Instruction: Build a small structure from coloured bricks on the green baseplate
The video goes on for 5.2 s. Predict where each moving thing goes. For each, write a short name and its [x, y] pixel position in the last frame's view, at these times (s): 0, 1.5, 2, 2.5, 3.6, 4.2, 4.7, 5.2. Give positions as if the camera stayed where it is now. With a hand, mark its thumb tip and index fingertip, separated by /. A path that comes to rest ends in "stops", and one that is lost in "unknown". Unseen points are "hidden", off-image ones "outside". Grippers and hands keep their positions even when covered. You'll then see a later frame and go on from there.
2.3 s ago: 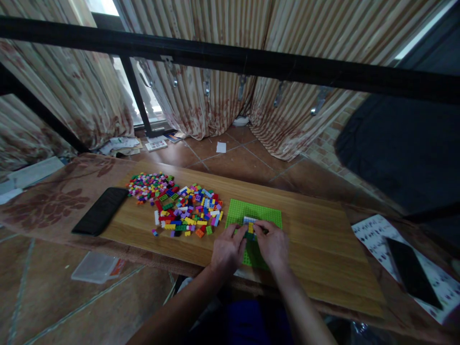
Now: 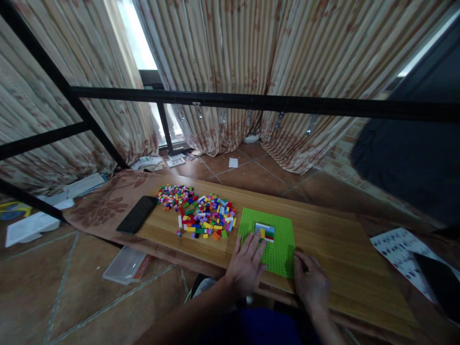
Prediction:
blue brick: hidden hidden hidden hidden [247, 276] [282, 269] [283, 261] [255, 260]
long yellow brick: hidden hidden hidden hidden [233, 273] [216, 242] [214, 233] [214, 233]
left hand: [266, 267]/[266, 243] [193, 231]/[194, 229] [195, 233]/[196, 232] [196, 227]/[193, 226] [230, 272]/[230, 269] [216, 244]/[218, 239] [213, 233]/[215, 227] [196, 234]/[196, 229]
right hand: [297, 258]/[295, 253] [296, 260]/[295, 255] [295, 259]/[295, 255] [295, 259]/[295, 255] [246, 278]/[241, 273] [279, 271]/[280, 259] [284, 265]/[284, 258] [257, 266]/[254, 257]

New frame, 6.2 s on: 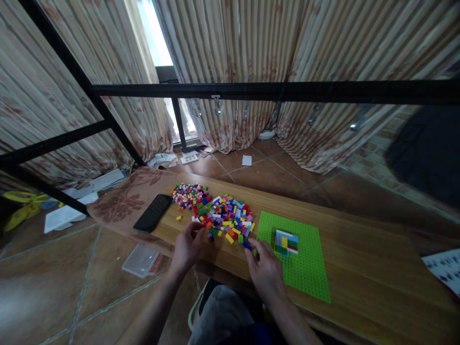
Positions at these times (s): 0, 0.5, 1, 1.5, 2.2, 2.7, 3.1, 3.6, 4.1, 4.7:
long red brick: [206, 222] [233, 242] [206, 238] [238, 245] [301, 265] [301, 261] [281, 268] [240, 252] [232, 247] [236, 246]
left hand: [206, 229]/[205, 229] [230, 251]/[228, 247] [206, 245]/[207, 242] [220, 248]/[218, 241] [202, 212]/[199, 205] [195, 217]/[193, 209] [185, 222]/[186, 215] [198, 221]/[197, 225] [196, 221]/[197, 224] [195, 218]/[194, 217]
right hand: [248, 250]/[247, 242] [230, 248]/[227, 246] [240, 233]/[238, 225] [236, 247]/[233, 239] [307, 264]/[302, 253] [306, 256]/[307, 246] [282, 265]/[282, 252] [240, 255]/[235, 245] [235, 249]/[229, 243] [240, 249]/[235, 243]

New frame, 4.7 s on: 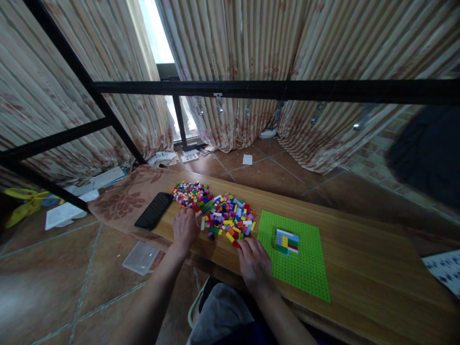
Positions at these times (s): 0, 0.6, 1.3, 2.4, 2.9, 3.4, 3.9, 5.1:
long white brick: hidden [240, 257] [256, 278] [291, 246] [288, 243] stops
left hand: [195, 217]/[195, 215] [244, 264]/[244, 262] [260, 280]/[265, 279] [268, 265]/[276, 252] [276, 264]/[287, 245] [279, 261]/[289, 247] [282, 259]/[288, 248] [280, 254]/[291, 250]
right hand: [241, 248]/[235, 242] [246, 272]/[244, 249] [255, 293]/[257, 265] [294, 254]/[296, 240] [291, 253]/[290, 238] [290, 253]/[290, 238] [291, 253]/[289, 242] [296, 259]/[299, 238]

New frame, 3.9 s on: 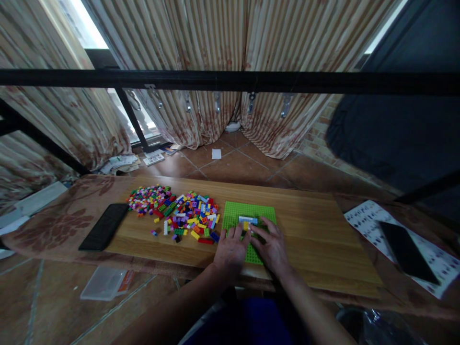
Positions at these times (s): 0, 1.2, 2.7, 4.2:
left hand: [243, 244]/[249, 233] [240, 240]/[250, 234] [246, 220]/[239, 210] [246, 232]/[239, 213]
right hand: [251, 236]/[250, 227] [255, 241]/[256, 222] [249, 234]/[249, 229] [267, 231]/[264, 240]

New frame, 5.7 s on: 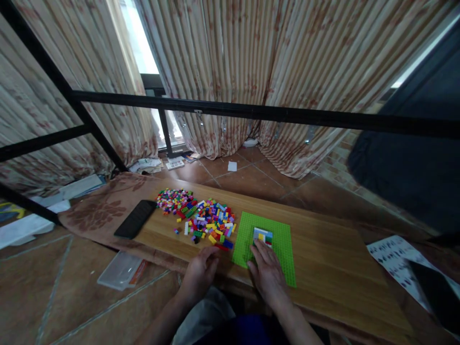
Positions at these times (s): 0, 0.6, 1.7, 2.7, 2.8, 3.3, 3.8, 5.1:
long red brick: [223, 248] [223, 248] [223, 248] [223, 248] [223, 248] [223, 248] [223, 248] [275, 241]
white brick: [186, 228] [186, 228] [186, 228] [186, 228] [186, 228] [185, 225] [195, 234] [227, 253]
left hand: [216, 260]/[221, 252] [213, 246]/[210, 233] [207, 246]/[209, 235] [186, 232]/[185, 227] [186, 233]/[186, 227] [182, 230]/[182, 224] [191, 241]/[193, 234] [225, 259]/[228, 252]
right hand: [251, 262]/[248, 246] [251, 270]/[247, 258] [245, 286]/[237, 278] [244, 287]/[238, 281] [244, 288]/[238, 281] [245, 288]/[238, 281] [236, 265]/[231, 262] [279, 248]/[277, 245]

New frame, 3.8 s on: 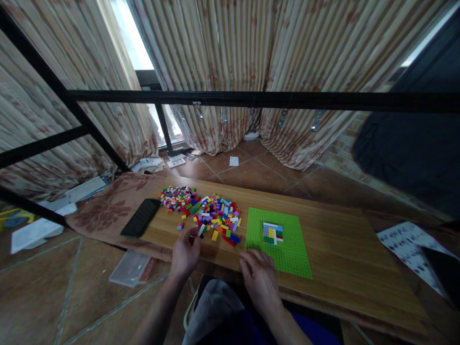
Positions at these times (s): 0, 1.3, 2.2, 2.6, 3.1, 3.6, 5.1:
long red brick: [229, 241] [281, 234] [278, 234] stops
white brick: [201, 230] [235, 247] stops
left hand: [197, 237]/[199, 230] [232, 254]/[235, 247] stops
right hand: [244, 259]/[239, 256] [286, 241]/[284, 238] [282, 236]/[278, 234] [281, 237]/[277, 234] [279, 238]/[274, 232] [278, 236]/[277, 234] [278, 245]/[276, 238]

